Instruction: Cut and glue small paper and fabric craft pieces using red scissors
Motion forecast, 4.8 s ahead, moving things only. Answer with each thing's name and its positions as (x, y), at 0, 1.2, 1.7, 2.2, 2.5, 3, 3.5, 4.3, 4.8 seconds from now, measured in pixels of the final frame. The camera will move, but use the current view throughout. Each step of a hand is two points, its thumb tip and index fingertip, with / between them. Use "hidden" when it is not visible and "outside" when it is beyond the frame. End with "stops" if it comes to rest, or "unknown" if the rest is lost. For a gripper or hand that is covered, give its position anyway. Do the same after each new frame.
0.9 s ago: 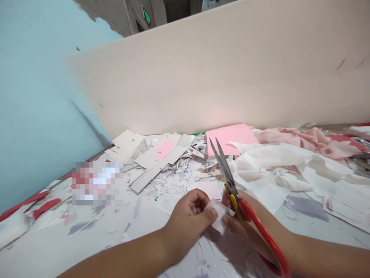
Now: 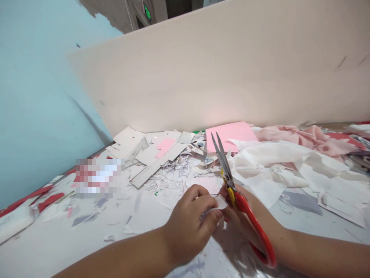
left hand: (217, 213)/(219, 209) (216, 199)/(206, 196) (214, 198)/(208, 198) (217, 200)/(207, 196) (216, 201)/(212, 199) (217, 201)/(210, 206) stops

